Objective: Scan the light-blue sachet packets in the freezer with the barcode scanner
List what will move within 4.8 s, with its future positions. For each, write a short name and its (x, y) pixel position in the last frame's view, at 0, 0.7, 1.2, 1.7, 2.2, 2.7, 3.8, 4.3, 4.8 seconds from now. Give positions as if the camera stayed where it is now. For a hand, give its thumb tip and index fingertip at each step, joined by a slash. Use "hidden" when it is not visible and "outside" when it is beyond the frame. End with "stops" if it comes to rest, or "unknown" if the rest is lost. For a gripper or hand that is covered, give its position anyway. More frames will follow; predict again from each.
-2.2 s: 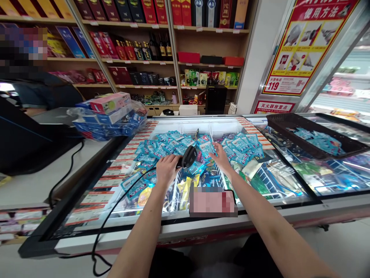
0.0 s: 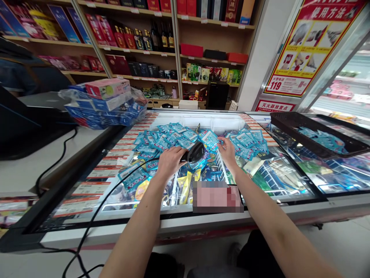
black corded barcode scanner: (194, 153) (196, 149) (195, 148) (187, 148) (183, 143) (185, 145) (189, 144) (185, 142) (175, 139)
light-blue sachet packet: (212, 141) (211, 142) (222, 141) (223, 141) (223, 141) hidden hidden hidden hidden
light-blue sachet packet: hidden hidden hidden hidden (199, 138) (202, 139) (208, 136) (212, 134) (218, 137)
left hand: (186, 161)/(188, 152) (189, 157)/(189, 150) (189, 155)/(189, 146) (179, 154)/(181, 146) (175, 151)/(176, 144) (177, 152)/(178, 144) (182, 152)/(183, 144) (179, 149)/(179, 142) (169, 147)/(168, 140)
right hand: (219, 144)/(218, 139) (220, 144)/(217, 138) (228, 143)/(224, 140) (202, 141)/(196, 134) (201, 142)/(199, 141) (201, 145)/(206, 135) (213, 139)/(214, 138) (218, 137)/(221, 132) (223, 139)/(225, 134)

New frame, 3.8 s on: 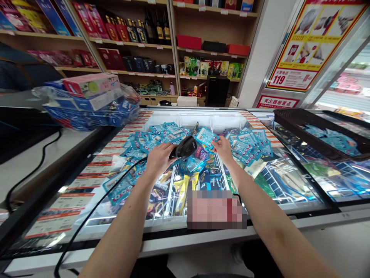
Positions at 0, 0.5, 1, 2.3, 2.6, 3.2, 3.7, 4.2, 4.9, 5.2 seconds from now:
black corded barcode scanner: (184, 148) (180, 146) (168, 143) (175, 146) (175, 146) (183, 149) (186, 150) (187, 149) (175, 144) (173, 143)
light-blue sachet packet: (206, 138) (210, 136) (217, 138) (215, 139) hidden hidden hidden hidden hidden hidden
light-blue sachet packet: hidden hidden hidden (195, 149) (198, 149) (207, 139) (206, 139) (207, 138) (215, 141) (218, 140)
left hand: (176, 157)/(177, 148) (173, 154)/(173, 146) (161, 152)/(160, 144) (167, 154)/(167, 146) (168, 155)/(168, 147) (175, 158)/(176, 149) (178, 158)/(179, 149) (179, 158)/(180, 149) (169, 153)/(167, 145) (167, 153)/(166, 145)
right hand: (212, 141)/(213, 140) (217, 140)/(221, 134) (223, 141)/(225, 136) (200, 151)/(200, 150) (201, 152)/(205, 141) (212, 142)/(217, 136) (211, 142)/(216, 138) (210, 143)/(215, 138) (211, 144)/(211, 142) (212, 144)/(213, 141)

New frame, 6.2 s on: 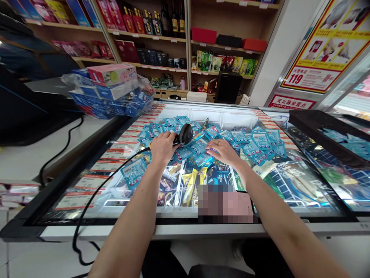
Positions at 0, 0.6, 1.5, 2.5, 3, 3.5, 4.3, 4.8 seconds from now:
black corded barcode scanner: (184, 135) (186, 136) (192, 140) (192, 140) (194, 141) (196, 141) (198, 142) (194, 142)
light-blue sachet packet: (199, 147) (209, 143) (218, 138) (215, 146) (219, 144) (222, 134) (220, 134) (224, 133)
left hand: (179, 144)/(176, 137) (181, 144)/(178, 138) (185, 148)/(185, 140) (185, 147)/(185, 140) stops
right hand: (209, 152)/(206, 149) (211, 147)/(212, 144) (218, 142)/(224, 128) (212, 150)/(216, 141) (226, 136)/(226, 136) (227, 137)/(230, 130) (224, 139)/(230, 135) (228, 138)/(232, 128)

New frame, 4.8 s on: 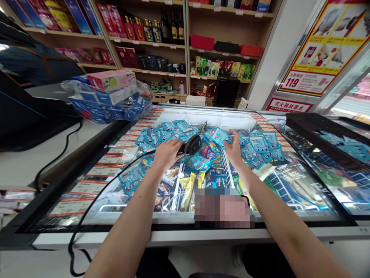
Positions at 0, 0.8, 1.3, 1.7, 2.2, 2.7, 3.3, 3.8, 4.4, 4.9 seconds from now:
black corded barcode scanner: (191, 146) (172, 134) (179, 138) (181, 139) (190, 144) (193, 146) (193, 145) (193, 145) (183, 139) (180, 138)
light-blue sachet packet: hidden hidden (196, 149) (203, 148) (212, 143) (215, 139) (215, 140) (215, 139) (225, 138) (229, 139)
left hand: (185, 153)/(185, 145) (169, 144)/(165, 138) (174, 147)/(172, 140) (176, 147)/(174, 140) (183, 152)/(183, 144) (186, 154)/(186, 145) (186, 155)/(186, 146) (185, 154)/(185, 145) (176, 148)/(175, 140) (174, 147)/(173, 139)
right hand: (225, 142)/(229, 132) (216, 146)/(215, 145) (200, 156)/(194, 144) (208, 155)/(205, 150) (211, 150)/(217, 144) (222, 143)/(223, 139) (222, 144)/(223, 139) (223, 143)/(224, 138) (229, 143)/(231, 137) (223, 146)/(220, 147)

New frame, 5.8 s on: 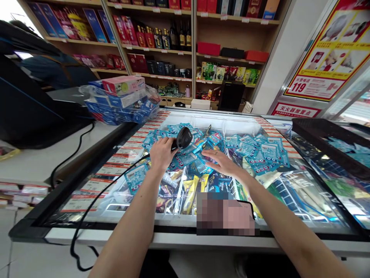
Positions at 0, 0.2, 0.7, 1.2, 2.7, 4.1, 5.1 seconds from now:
black corded barcode scanner: (183, 139) (182, 139) (184, 140) (192, 147) (199, 150) (197, 150) (186, 143)
light-blue sachet packet: hidden (200, 158) (209, 153) (211, 150) (218, 143) (231, 144) (236, 148)
left hand: (177, 149)/(176, 141) (176, 149)/(174, 141) (179, 150)/(178, 142) (185, 154)/(186, 147) (192, 158)/(192, 150) (190, 157)/(191, 149) (180, 152)/(179, 143)
right hand: (207, 165)/(201, 154) (199, 172)/(191, 162) (209, 160)/(212, 148) (212, 156)/(217, 149) (225, 145)/(227, 140) (236, 148)/(237, 144) (211, 159)/(206, 150)

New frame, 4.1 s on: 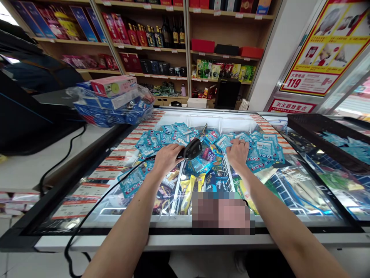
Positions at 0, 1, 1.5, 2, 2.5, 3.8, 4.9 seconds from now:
black corded barcode scanner: (191, 150) (179, 143) (176, 149) (180, 150) (180, 148) (181, 149) (187, 154)
light-blue sachet packet: hidden hidden (195, 154) (199, 154) (199, 152) (207, 145) (210, 143)
left hand: (184, 157)/(185, 149) (173, 153)/(172, 144) (169, 158)/(169, 149) (173, 158)/(173, 150) (173, 158)/(173, 149) (174, 158)/(174, 150) (179, 162)/(180, 152)
right hand: (231, 146)/(231, 142) (205, 159)/(200, 150) (199, 160)/(196, 155) (210, 158)/(208, 151) (206, 159)/(204, 149) (214, 147)/(216, 144) (217, 146)/(219, 141)

